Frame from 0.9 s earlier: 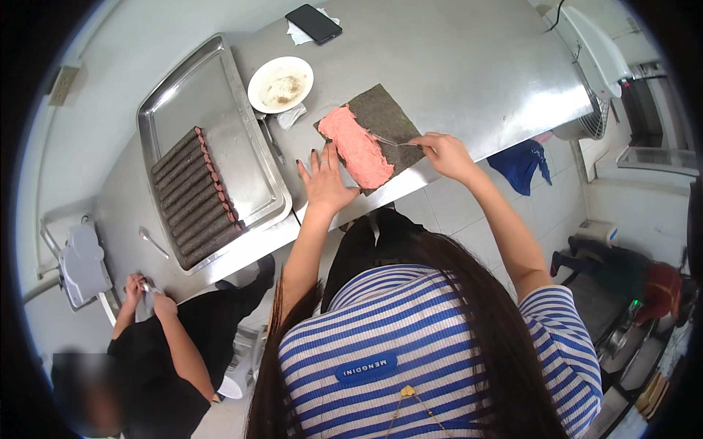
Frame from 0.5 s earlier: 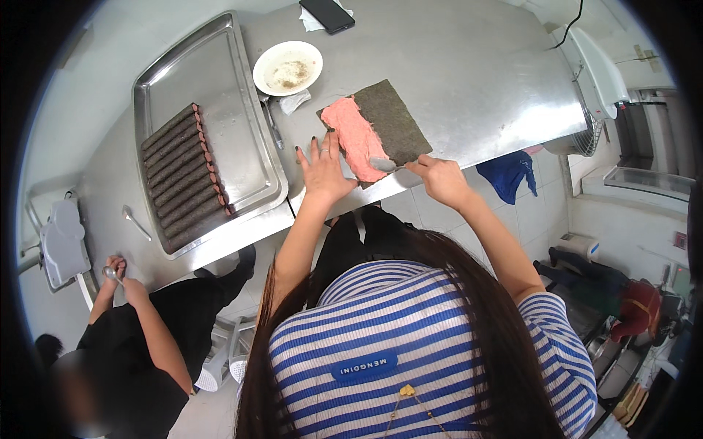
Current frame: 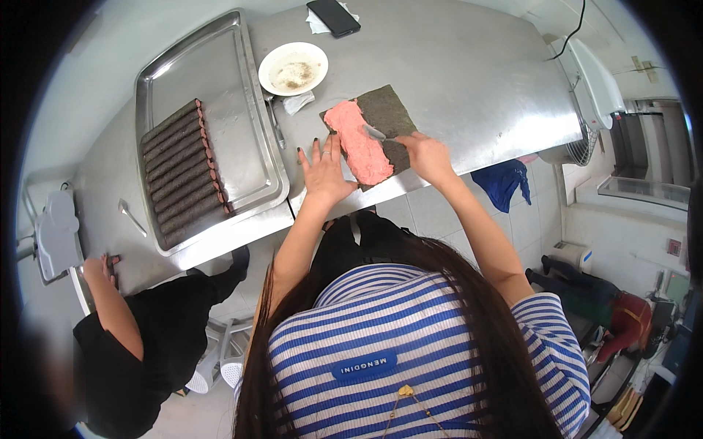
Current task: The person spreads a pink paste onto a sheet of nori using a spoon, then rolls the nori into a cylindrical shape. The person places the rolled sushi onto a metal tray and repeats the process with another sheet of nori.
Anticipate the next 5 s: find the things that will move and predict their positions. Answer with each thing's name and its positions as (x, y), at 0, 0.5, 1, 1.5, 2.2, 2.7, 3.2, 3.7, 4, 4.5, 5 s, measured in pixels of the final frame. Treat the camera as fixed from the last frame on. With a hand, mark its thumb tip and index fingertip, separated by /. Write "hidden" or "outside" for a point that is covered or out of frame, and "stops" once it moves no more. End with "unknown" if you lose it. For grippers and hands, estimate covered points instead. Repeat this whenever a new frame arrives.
metal spoon: (388, 138) (386, 137) (364, 96) (347, 104) (354, 95) (367, 97) (343, 94) (354, 110) (357, 98) (372, 102) (364, 89)
right hand: (412, 151)/(399, 141) (412, 141)/(397, 134) (389, 93)/(372, 93) (369, 94)/(355, 96) (378, 88)/(367, 88) (389, 94)/(378, 96) (355, 82)/(346, 90) (378, 100)/(364, 105) (384, 95)/(367, 98) (396, 99)/(380, 100) (386, 88)/(372, 89)

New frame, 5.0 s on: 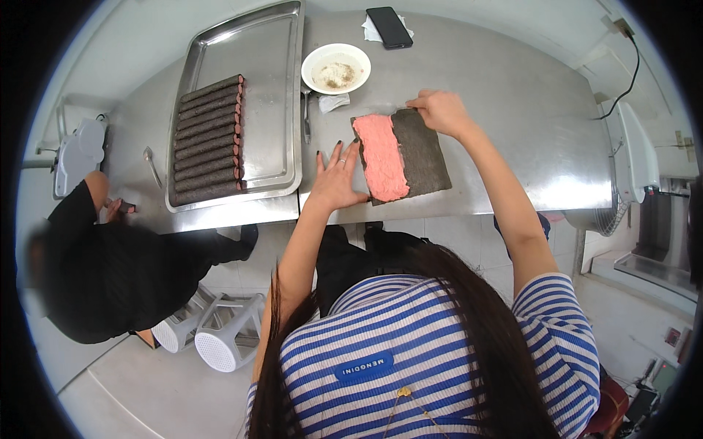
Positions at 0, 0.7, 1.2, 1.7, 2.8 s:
metal spoon: (402, 105) (405, 132) (416, 123) (413, 158) (408, 192)
right hand: (424, 109)/(410, 107) (429, 136)/(415, 134) (438, 131)/(425, 129) (435, 166)/(425, 166) (437, 210)/(423, 195)

